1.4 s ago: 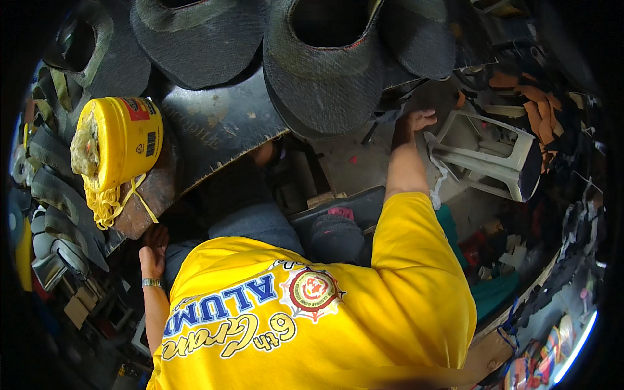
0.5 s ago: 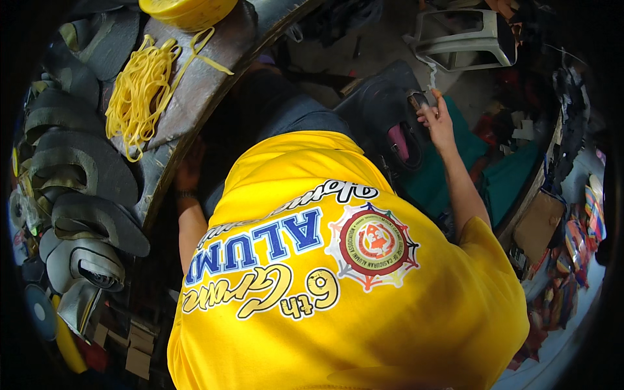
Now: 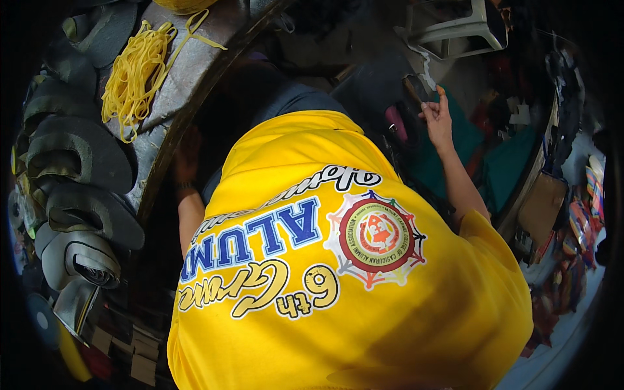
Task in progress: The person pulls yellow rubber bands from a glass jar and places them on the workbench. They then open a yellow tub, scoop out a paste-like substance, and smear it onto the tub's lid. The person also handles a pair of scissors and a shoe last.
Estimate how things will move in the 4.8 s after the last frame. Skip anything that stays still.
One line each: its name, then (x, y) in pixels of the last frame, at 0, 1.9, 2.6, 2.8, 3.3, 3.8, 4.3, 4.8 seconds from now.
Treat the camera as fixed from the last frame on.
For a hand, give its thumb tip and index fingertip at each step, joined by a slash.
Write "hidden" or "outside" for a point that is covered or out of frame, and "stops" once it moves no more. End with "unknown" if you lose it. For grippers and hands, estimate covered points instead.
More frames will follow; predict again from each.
stack of black shoe uppers with buckle: (398, 115) outside hidden hidden hidden hidden hidden hidden
left hand: (176, 138)/(184, 125) (185, 144)/(188, 129) (195, 133)/(193, 123) (204, 128)/(198, 120) (207, 133)/(201, 122) (190, 145)/(189, 132) (203, 140)/(195, 131) (204, 138)/(194, 130)
right hand: (423, 106)/(436, 88) (534, 39)/(525, 14) unknown

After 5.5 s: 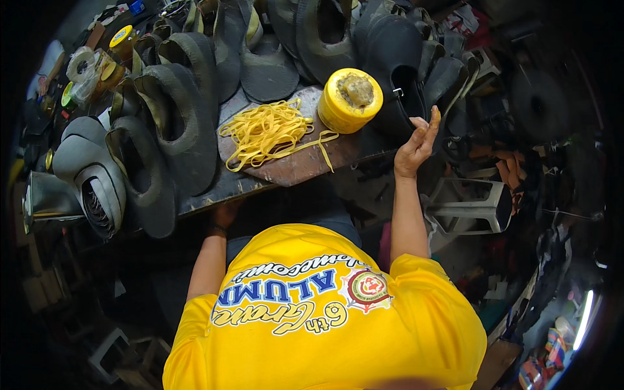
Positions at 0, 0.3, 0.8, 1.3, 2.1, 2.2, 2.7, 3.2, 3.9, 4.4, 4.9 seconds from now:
stack of black shoe uppers with buckle: (396, 76) (389, 83) hidden hidden (388, 96) stops
pink fabric pouch: (385, 246) (385, 246) (385, 246) (385, 246) (401, 250) (409, 243) (434, 198) (437, 166) (427, 175) (426, 178) (418, 178)
left hand: (235, 196)/(235, 183) (223, 190)/(231, 180) (217, 190)/(226, 180) (220, 179)/(232, 173) (216, 188)/(227, 177) (214, 184)/(225, 176) (252, 194)/(252, 189) (409, 174)/(401, 167) (409, 162)/(400, 146) (409, 163)/(403, 144) (408, 170)/(399, 144)
right hand: (420, 124)/(434, 107) (419, 128)/(433, 110) (444, 161)/(479, 151) (408, 273)/(427, 260) (391, 270)/(412, 258) (401, 261)/(421, 250) (435, 200)/(445, 202) (440, 173)/(444, 174) (427, 176)/(427, 173) (423, 178)/(423, 174) (411, 181)/(416, 190)

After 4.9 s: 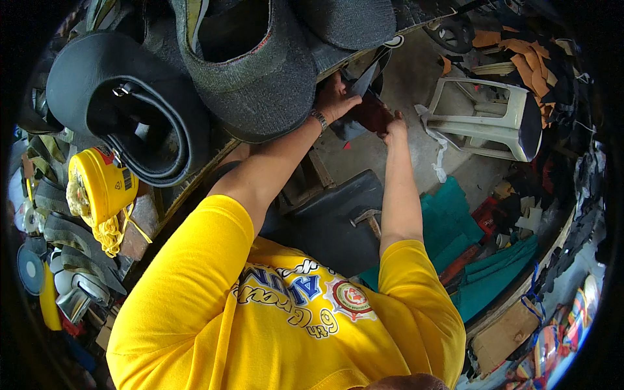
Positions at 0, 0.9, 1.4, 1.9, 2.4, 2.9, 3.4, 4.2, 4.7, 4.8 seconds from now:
left hand: (360, 100)/(339, 65) (293, 166)/(297, 148) (260, 209)/(284, 195) (211, 271)/(242, 234) (111, 297)/(85, 280) (118, 278)/(92, 268) (112, 262)/(89, 262) (114, 301)/(130, 247) (136, 311)/(112, 257) (142, 318)/(112, 273)
right hand: (383, 105)/(398, 110) (405, 186)/(425, 168) (336, 204)/(370, 178) (306, 202)/(339, 169) (305, 197)/(336, 166) (313, 194)/(342, 165) (303, 192)/(327, 161) (131, 265)/(118, 232) (118, 291)/(109, 232) (106, 301)/(99, 246)

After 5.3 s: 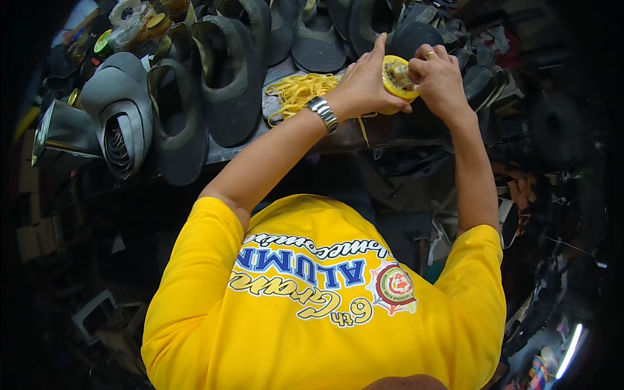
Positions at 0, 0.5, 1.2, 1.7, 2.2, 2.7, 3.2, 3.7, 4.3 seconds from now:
left hand: (406, 109)/(380, 35) (406, 106)/(380, 35) (406, 108)/(380, 36) (399, 113)/(388, 35) (390, 116)/(383, 56) (341, 190)/(376, 166) (349, 251)/(387, 200) (137, 295)/(75, 197) (264, 226)/(220, 158)
right hand: (416, 79)/(413, 74) (433, 86)/(429, 70) (410, 85)/(420, 62) (391, 123)/(453, 92) (425, 111)/(466, 103) (355, 169)/(397, 127) (402, 147)/(412, 124) (438, 125)/(430, 84) unknown

